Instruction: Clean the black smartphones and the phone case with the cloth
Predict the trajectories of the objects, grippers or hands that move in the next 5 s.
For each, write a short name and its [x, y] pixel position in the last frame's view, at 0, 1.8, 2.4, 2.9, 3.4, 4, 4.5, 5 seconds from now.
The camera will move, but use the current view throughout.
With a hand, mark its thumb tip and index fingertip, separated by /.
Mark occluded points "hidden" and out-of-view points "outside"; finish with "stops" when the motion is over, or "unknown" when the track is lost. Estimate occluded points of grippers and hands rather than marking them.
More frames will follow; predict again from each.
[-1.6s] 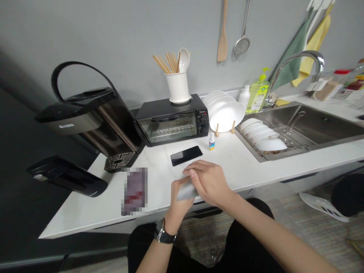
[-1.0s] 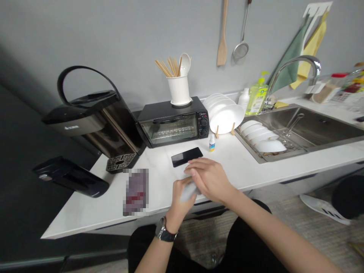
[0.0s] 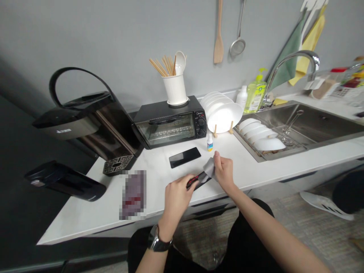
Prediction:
black smartphone with gray back: [200, 180] [198, 182] [198, 181] [198, 183] [198, 184] [194, 187] [207, 180] [203, 180]
small gray cleaning cloth: [209, 168] [206, 180] [206, 178] [208, 179] [191, 185] [199, 181] [196, 183] [193, 184]
left hand: [195, 181]/[197, 180] [192, 188]/[195, 185] [191, 187]/[195, 181] [191, 189]/[197, 185] [187, 191]/[193, 193] [189, 191]/[195, 190] [186, 191]/[191, 195] unknown
right hand: [215, 153]/[216, 171] [205, 165]/[206, 171] [205, 163]/[210, 170] [207, 167]/[213, 175] [190, 182]/[194, 181] [196, 176]/[200, 179] [183, 188]/[184, 180] [169, 193]/[171, 183]

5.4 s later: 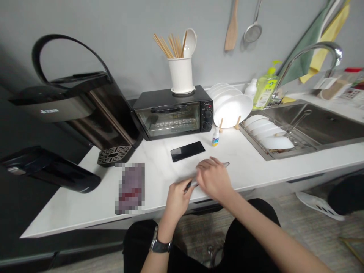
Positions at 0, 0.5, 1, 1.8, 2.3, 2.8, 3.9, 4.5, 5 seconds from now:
black smartphone with gray back: [205, 177] [202, 178] [203, 178] [211, 175] [208, 175] [213, 174] [208, 174] [214, 171] [210, 172]
small gray cleaning cloth: [195, 181] [207, 174] [213, 173] hidden hidden hidden hidden [183, 183] hidden
left hand: [193, 184]/[197, 184] [195, 183]/[199, 181] [195, 183]/[198, 180] [187, 187]/[189, 195] [187, 186]/[190, 192] [188, 186]/[191, 193] [189, 186]/[190, 192] [190, 186]/[193, 190] [189, 185]/[190, 191]
right hand: [198, 170]/[199, 173] [207, 164]/[208, 169] [215, 158]/[217, 166] [176, 187]/[181, 182] [174, 187]/[180, 186] [179, 184]/[186, 182] [175, 187]/[182, 183] [185, 182]/[190, 179] [179, 184]/[184, 182]

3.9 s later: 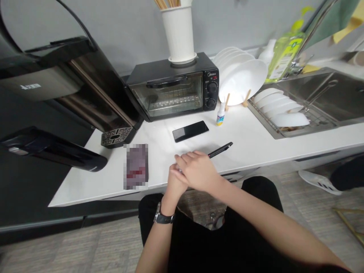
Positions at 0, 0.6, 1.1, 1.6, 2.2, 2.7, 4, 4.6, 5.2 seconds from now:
black smartphone with gray back: [212, 154] [218, 151] [214, 153] [212, 153] [213, 151] hidden [207, 157] [206, 157] [204, 158]
small gray cleaning cloth: hidden [186, 163] hidden hidden hidden hidden [223, 148] [215, 152] [203, 157]
right hand: [178, 166]/[185, 163] [188, 162]/[193, 159] [182, 163]/[187, 162] [178, 165]/[185, 165] [182, 163]/[185, 161] [177, 169]/[177, 161] [221, 140]/[220, 146] [218, 144]/[216, 149] [208, 150]/[207, 155]

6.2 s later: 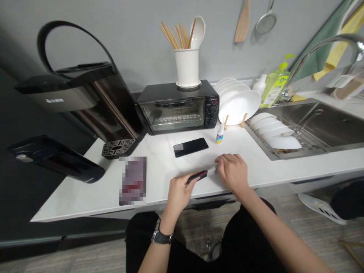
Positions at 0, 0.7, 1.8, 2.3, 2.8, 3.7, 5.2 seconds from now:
black smartphone with gray back: [204, 174] [213, 169] [201, 166] [204, 169] hidden hidden hidden
small gray cleaning cloth: [212, 170] hidden [203, 158] [199, 161] [193, 164] [222, 149] [187, 180]
left hand: [196, 178]/[200, 175] [189, 181]/[193, 188] [206, 167]/[208, 164] [206, 166]/[210, 173] [204, 166]/[208, 169] unknown
right hand: [216, 160]/[214, 166] [189, 173]/[190, 179] [221, 155]/[200, 161] [204, 155]/[197, 152] [186, 161]/[189, 160] [191, 161]/[194, 165] [188, 165]/[188, 166]

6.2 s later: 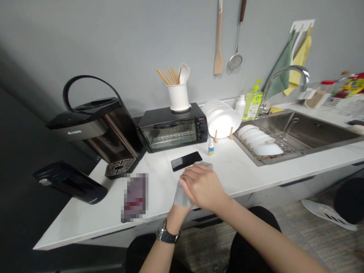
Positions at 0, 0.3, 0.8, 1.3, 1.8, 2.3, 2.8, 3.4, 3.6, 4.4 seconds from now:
black smartphone with gray back: hidden hidden hidden [200, 185] [192, 189] [195, 186] [199, 184] [200, 183] [199, 184] [197, 183]
small gray cleaning cloth: [183, 194] [189, 183] [202, 181] [222, 161] [204, 177] [206, 180] [187, 190] [185, 188] [196, 193] [209, 182]
left hand: [194, 181]/[195, 184] [193, 186]/[193, 189] [192, 184]/[198, 183] [193, 193]/[191, 171] [187, 198]/[180, 171] [189, 200]/[183, 172] [184, 196]/[182, 172] [183, 198]/[181, 173] [186, 198]/[182, 172] [188, 198]/[179, 171]
right hand: [184, 175]/[185, 179] [186, 176]/[185, 178] [209, 171]/[205, 178] [229, 164]/[222, 168] [197, 196]/[194, 182] [212, 199]/[205, 184] [181, 220]/[178, 197] [176, 211]/[179, 185] [202, 213]/[197, 190] [210, 198]/[203, 183]

